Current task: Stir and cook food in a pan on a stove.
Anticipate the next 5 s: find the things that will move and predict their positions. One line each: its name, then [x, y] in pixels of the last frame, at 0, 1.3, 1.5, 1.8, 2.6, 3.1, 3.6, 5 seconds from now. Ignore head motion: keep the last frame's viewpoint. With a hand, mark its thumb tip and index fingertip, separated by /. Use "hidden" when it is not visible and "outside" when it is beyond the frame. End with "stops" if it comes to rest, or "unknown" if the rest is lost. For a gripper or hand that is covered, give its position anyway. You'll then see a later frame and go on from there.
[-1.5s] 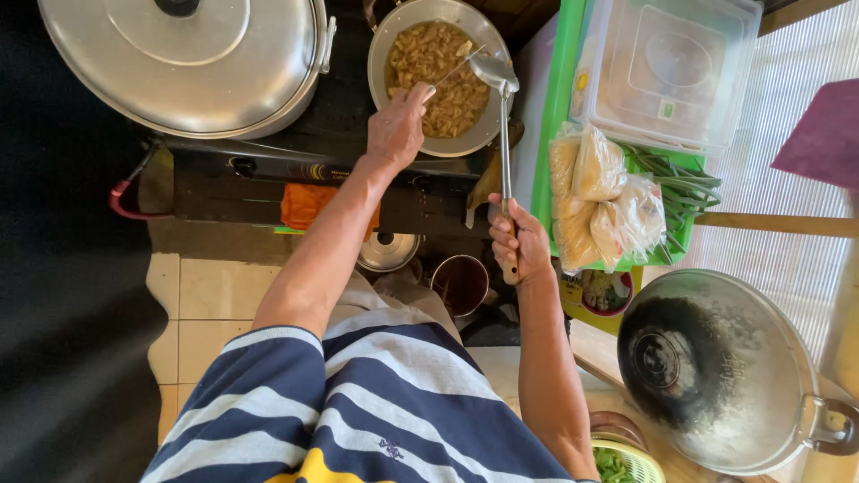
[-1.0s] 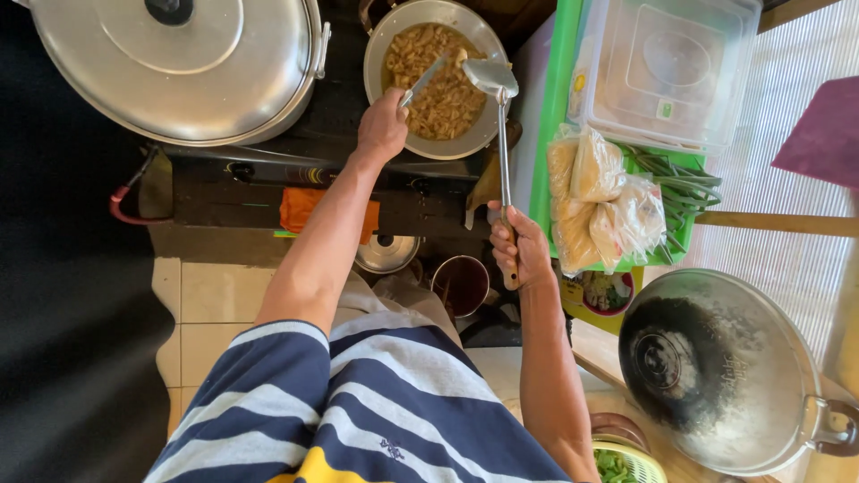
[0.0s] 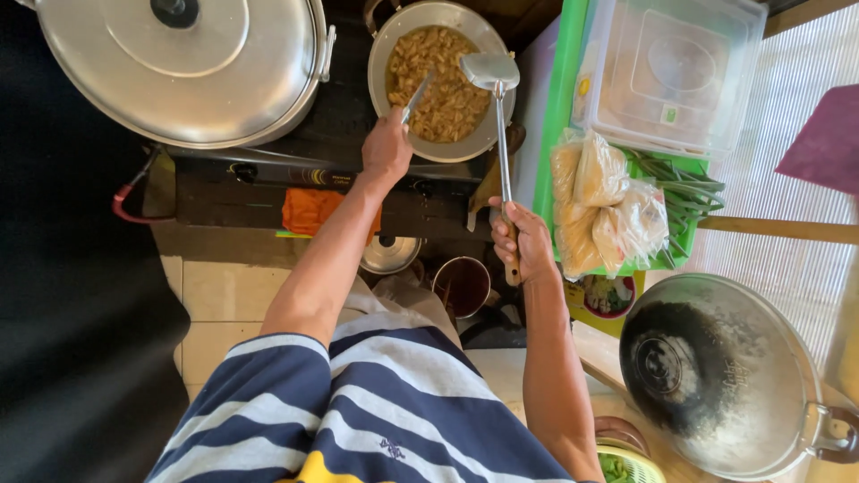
metal spatula with wooden handle: [503, 158] [503, 156] [499, 159] [502, 157] [485, 162] [502, 168] [514, 162] [506, 146]
small kitchen knife: [415, 99] [427, 78] [418, 69] [427, 83] [427, 113] [433, 107] [436, 103] [419, 99]
left hand: [404, 128]/[400, 111] [415, 94]/[423, 88] [399, 88]/[411, 78] [416, 104]/[412, 90] [414, 141]/[410, 119] [419, 136]/[415, 113] [426, 130]/[420, 110] [410, 126]/[405, 108]
right hand: [510, 202]/[494, 202] [511, 204]/[496, 202] [507, 206]/[496, 206] [510, 207]/[498, 206] [485, 218]/[488, 206] [498, 221]/[499, 211] [513, 217]/[517, 209] [512, 217]/[522, 193]

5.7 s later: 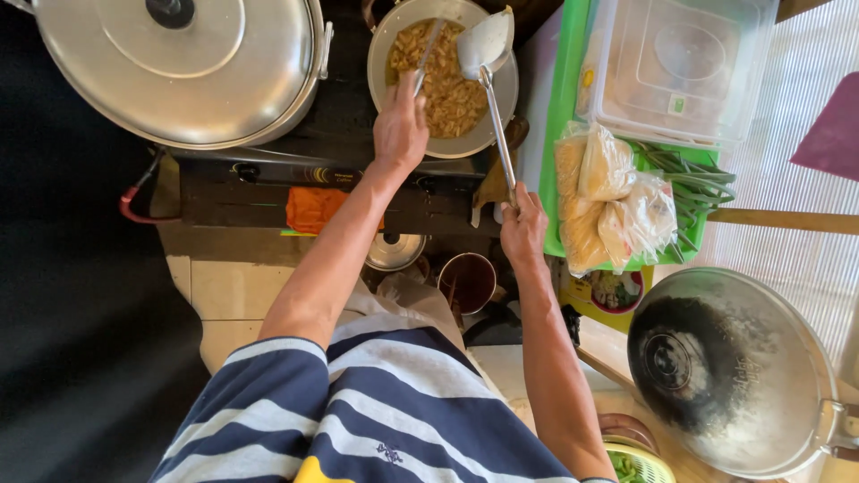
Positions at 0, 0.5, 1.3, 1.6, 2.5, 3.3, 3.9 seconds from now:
metal spatula with wooden handle: [498, 127] [492, 132] [488, 136] [485, 140] [526, 139] [475, 152] [442, 159]
small kitchen knife: [423, 64] [438, 62] [454, 38] [458, 45] [435, 89] [348, 124] [355, 106]
left hand: [419, 97]/[416, 73] [427, 89]/[428, 66] [444, 64]/[446, 33] [439, 70]/[446, 49] [425, 118]/[422, 91] [359, 169]/[350, 149] [418, 220]/[420, 239]
right hand: [505, 205]/[516, 183] [508, 209]/[513, 187] [509, 212]/[515, 189] [511, 219]/[514, 193] [512, 209]/[516, 199] [470, 206]/[460, 200] [436, 203]/[426, 200]

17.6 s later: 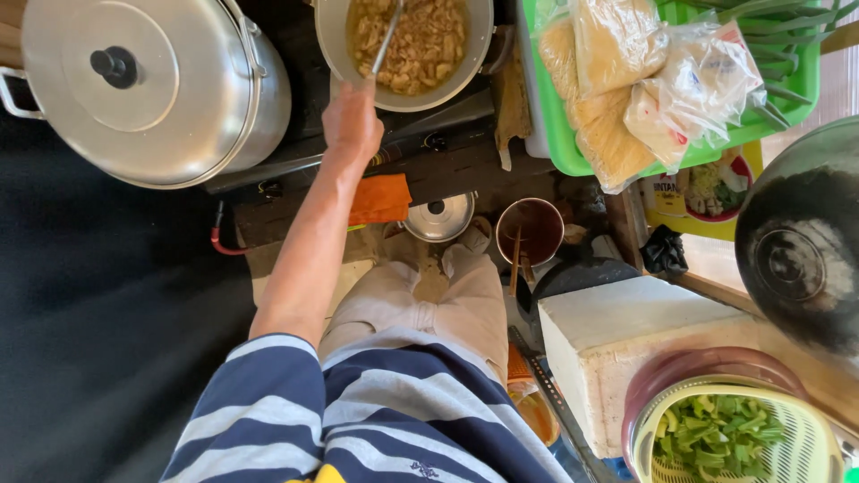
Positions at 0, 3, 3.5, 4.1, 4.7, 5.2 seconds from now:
metal spatula with wooden handle: [383, 51] [380, 97] [416, 102] [424, 101] [416, 100] [423, 95]
small kitchen knife: hidden [305, 95] [306, 94] [333, 155] [347, 47] [326, 31]
left hand: [361, 112]/[369, 80] [389, 164]/[376, 130] [340, 142]/[317, 130] [353, 182]/[344, 187] [358, 85]/[352, 70] [345, 70]/[339, 60]

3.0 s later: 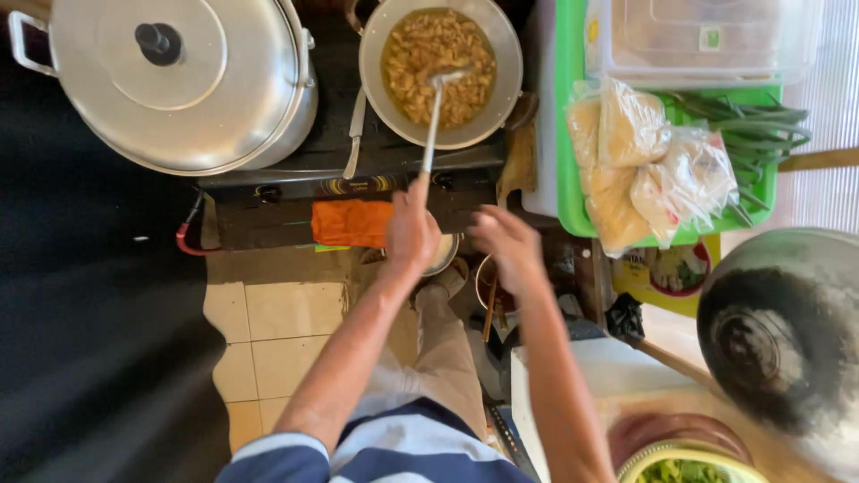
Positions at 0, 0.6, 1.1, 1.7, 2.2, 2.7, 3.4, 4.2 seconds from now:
metal spatula with wooden handle: [429, 148] [454, 154] [462, 155] [462, 157] [469, 153] [470, 148] [474, 143] [482, 147]
small kitchen knife: [356, 131] [340, 123] [356, 186] [411, 97] [388, 76] [412, 71] [410, 78] [416, 82]
left hand: [425, 211]/[419, 177] [359, 172]/[337, 157] [365, 213]/[353, 216] [403, 129]/[400, 114] [390, 111]/[385, 100] [410, 90]/[417, 101] [412, 111]/[407, 103] [419, 106]/[415, 97]
right hand: [466, 208]/[463, 201] [467, 198]/[455, 199] [479, 197]/[466, 206] [487, 204]/[475, 215] [494, 204]/[483, 213] [497, 203]/[488, 211] [502, 204]/[495, 208] [508, 207]/[502, 211]

